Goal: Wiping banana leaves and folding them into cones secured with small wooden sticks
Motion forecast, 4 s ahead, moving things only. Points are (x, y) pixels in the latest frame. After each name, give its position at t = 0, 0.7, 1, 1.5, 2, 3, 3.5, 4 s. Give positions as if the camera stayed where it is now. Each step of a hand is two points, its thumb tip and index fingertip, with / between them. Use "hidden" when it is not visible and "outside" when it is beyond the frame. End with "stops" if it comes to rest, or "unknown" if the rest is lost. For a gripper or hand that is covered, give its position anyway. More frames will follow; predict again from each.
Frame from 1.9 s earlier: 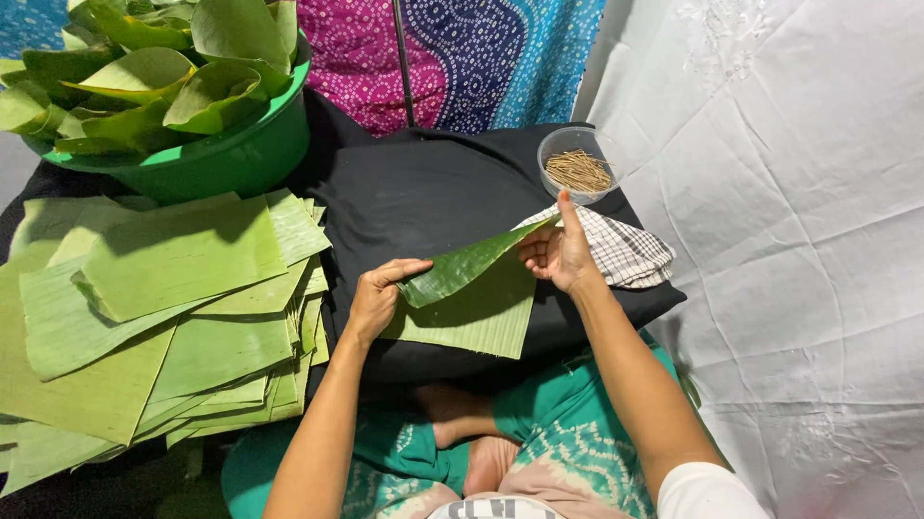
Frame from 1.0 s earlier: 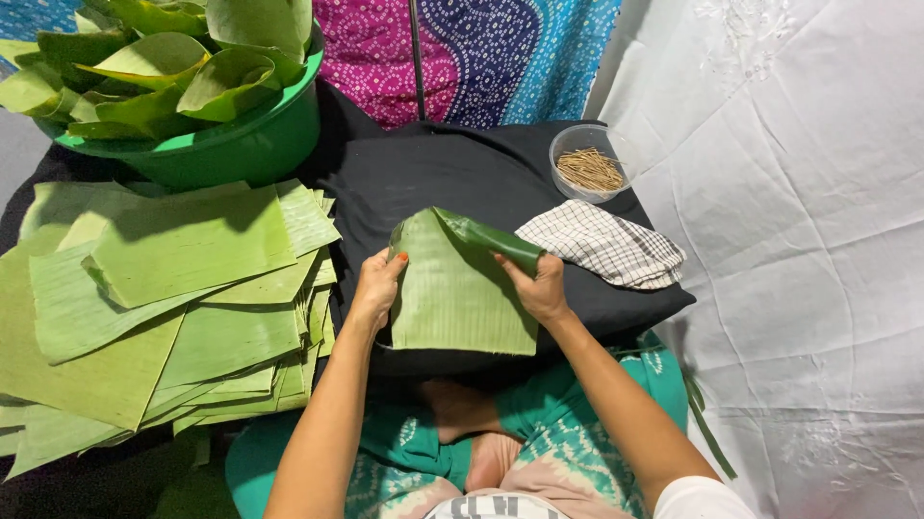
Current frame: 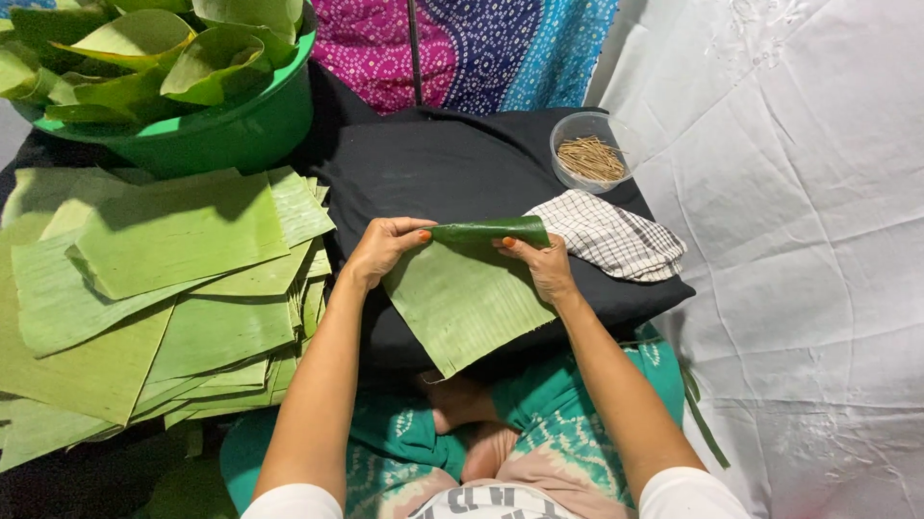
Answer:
banana leaf piece (rolled into a cone): (468, 288) (479, 276) (480, 281) (463, 281) (470, 266) (485, 238) (465, 252) (473, 276)
white checkered cloth: (609, 235) (608, 236) (561, 232) (514, 237) (554, 240) (467, 248) (495, 258) (498, 223)
left hand: (428, 234)/(433, 222) (420, 244)/(409, 208) (416, 246)/(426, 235) (413, 240)/(426, 229) (424, 237)/(425, 227) (431, 287)/(420, 263) (421, 280)/(418, 260) (432, 239)/(416, 207)
right hand: (503, 239)/(506, 230) (566, 249)/(563, 209) (562, 222)/(544, 210) (492, 232)/(489, 212) (493, 223)/(507, 213) (432, 263)/(417, 244) (465, 273)/(447, 248) (472, 234)/(443, 214)

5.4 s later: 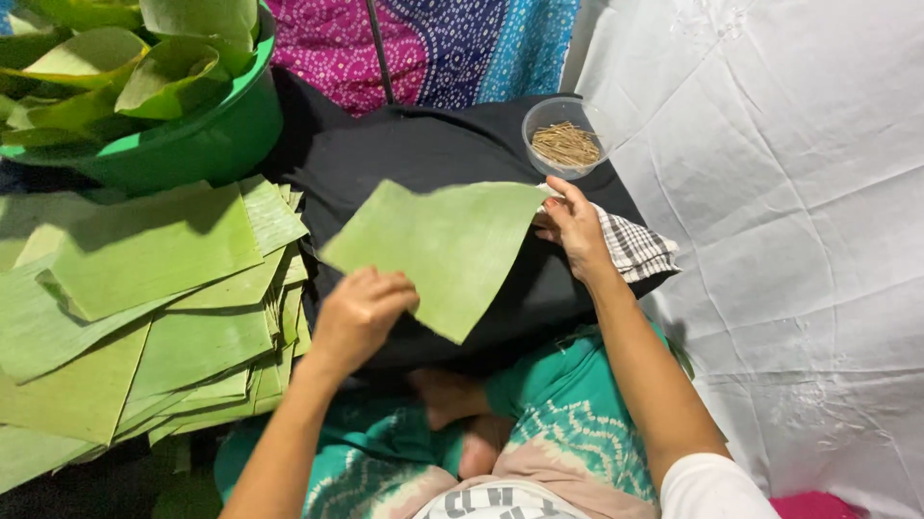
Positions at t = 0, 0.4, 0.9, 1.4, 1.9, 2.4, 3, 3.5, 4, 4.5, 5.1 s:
banana leaf piece (rolled into a cone): (437, 248) (451, 272) (470, 272) (464, 283) (450, 284) (462, 264) (473, 255) (486, 269) (419, 206) (442, 217) (428, 232)
left hand: (406, 295)/(417, 299) (414, 273)/(414, 219) (430, 223)/(447, 214) (417, 231)/(440, 223) (392, 245)/(387, 223) (413, 235)/(425, 210) (427, 294)/(427, 257) (469, 354)/(476, 285) (456, 277)/(419, 239) (441, 250)/(369, 171) (430, 224)/(413, 225)
right hand: (548, 201)/(549, 180) (519, 228)/(508, 204) (550, 166)/(550, 160) (511, 209)/(501, 222) (488, 249)/(489, 268) (458, 263)/(465, 272) (509, 220)/(525, 148) (489, 231)/(488, 223) (493, 216)/(494, 174) (434, 279)/(446, 228) (463, 231)/(491, 178)

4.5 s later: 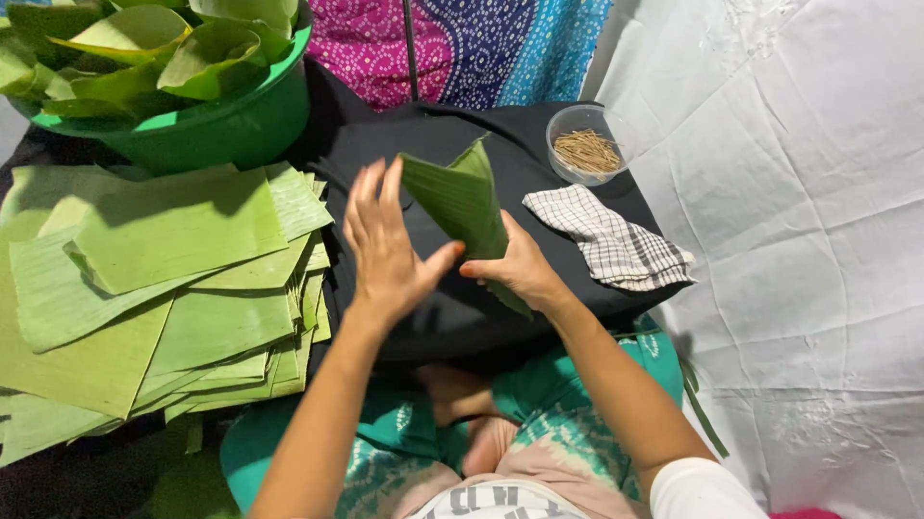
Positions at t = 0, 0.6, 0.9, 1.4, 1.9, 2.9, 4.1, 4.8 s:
banana leaf piece (rolled into a cone): (465, 213) (451, 227) (461, 230) (467, 230) (471, 244) (475, 264) (437, 227) (438, 226)
left hand: (464, 246)/(400, 163) (453, 220)/(436, 220) (447, 222)/(435, 227) (459, 236)/(442, 241) (461, 239)/(452, 248) (466, 261)/(460, 263) (462, 228)/(446, 252) (460, 229)/(445, 249)
right hand: (454, 275)/(467, 225) (488, 228)/(518, 177) (518, 213)/(521, 208) (497, 227)/(504, 223) (500, 223)/(510, 233) (529, 204)/(519, 214) (599, 144)/(593, 142) (606, 136)/(602, 130)

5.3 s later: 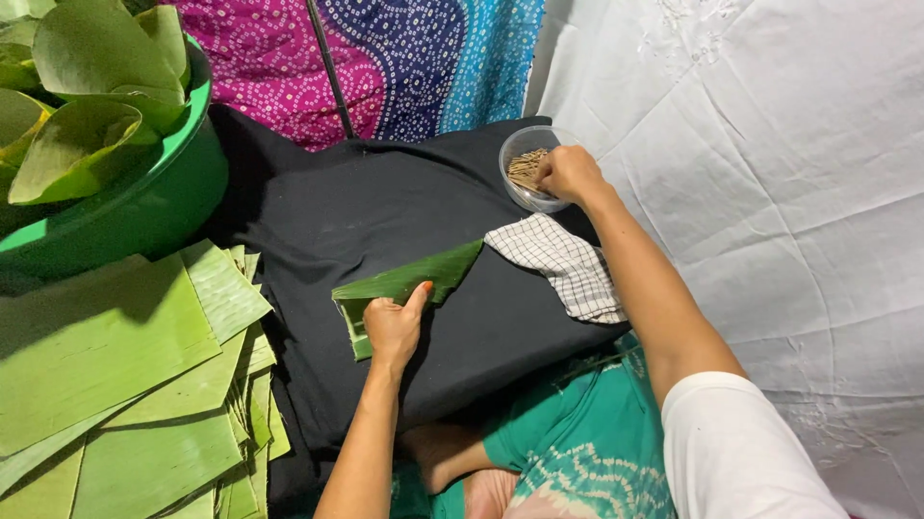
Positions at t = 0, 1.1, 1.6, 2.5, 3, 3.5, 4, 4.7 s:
banana leaf piece (rolled into a cone): (404, 287) (403, 275) (419, 269) (431, 297) (428, 309) (426, 310) (426, 306) (382, 272)
small wooden stick: hidden (507, 238) (459, 278) (464, 301) (466, 302) (461, 305) hidden hidden
left hand: (434, 287)/(422, 304) (419, 272)/(411, 277) (416, 271)/(404, 278) (459, 297)/(451, 309) (446, 311)/(439, 321) (446, 315)/(440, 309) (413, 350)/(413, 331) (453, 338)/(434, 322)
right hand: (543, 182)/(538, 180) (490, 243)/(480, 237) (475, 281)/(464, 277) (472, 294)/(466, 295) (473, 300)/(467, 298) (468, 307)/(466, 296) (499, 315)/(486, 297) (448, 384)/(441, 366)

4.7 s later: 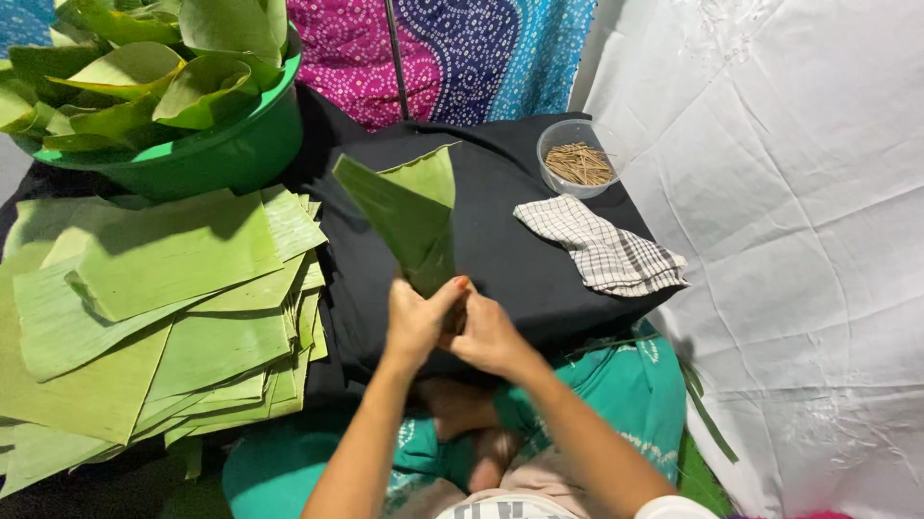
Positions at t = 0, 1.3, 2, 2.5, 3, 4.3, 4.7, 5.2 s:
banana leaf piece (rolled into a cone): (413, 223) (431, 218) (454, 274) (458, 280) (429, 253) outside (275, 9) outside
white checkered cloth: (601, 247) (489, 248) (561, 222) (596, 244) stops
left hand: (468, 285)/(453, 271) (390, 283)/(405, 254) (381, 293)/(395, 257) (386, 328)/(402, 287) (354, 325)/(357, 271) outside outside/(197, 0) (200, 6)/(205, 3)
right hand: (460, 335)/(456, 315) (466, 253)/(447, 259) (544, 212)/(532, 191) (466, 253)/(459, 218) (431, 205)/(413, 181) outside outside outside

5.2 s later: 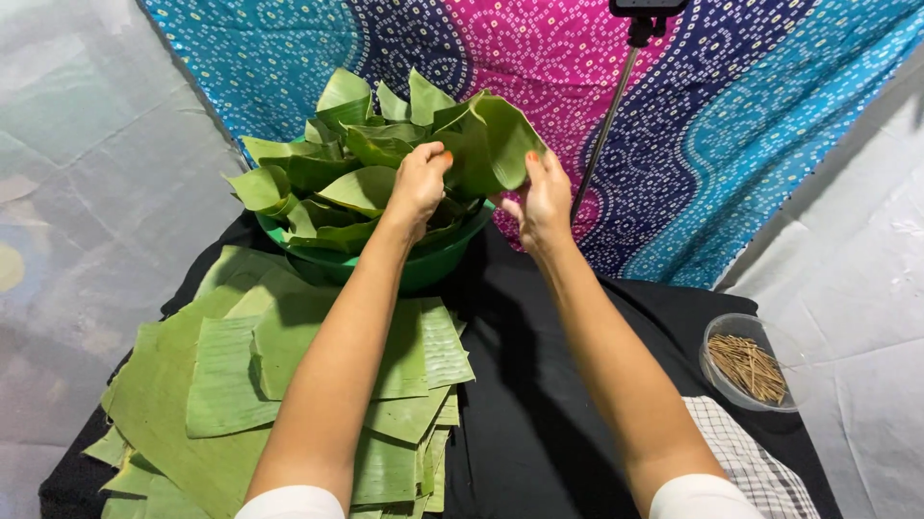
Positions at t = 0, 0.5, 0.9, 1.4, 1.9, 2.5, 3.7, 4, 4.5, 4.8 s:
banana leaf piece (rolled into a cone): (488, 147) (459, 175) (451, 178) (441, 181) (343, 206) (270, 191) stops
green plastic basin of leaf cones: (371, 228) (371, 228) (371, 228) (371, 238) (348, 238) (349, 236) (348, 256) stops
flat rectangular banana leaf piece: (335, 353) (335, 353) (335, 353) (335, 353) (335, 353) (335, 353) (335, 353) (324, 402) (315, 377) (328, 378)
left hand: (446, 155)/(445, 146) (418, 202)/(429, 196) (414, 212)/(432, 202) (346, 274)/(307, 272) (226, 242)/(225, 234) (254, 253)/(236, 247) (347, 401)/(322, 357) (314, 447)/(335, 408) (273, 430)/(194, 431) (285, 437)/(258, 403)
right hand: (530, 149)/(528, 138) (491, 173)/(505, 151) (485, 190)/(494, 179) (470, 227)/(475, 226) (464, 220)/(467, 215) (385, 275)/(398, 267) (375, 433)/(377, 388) (392, 452)/(379, 408) (403, 368)/(376, 359) (387, 430)/(371, 393)

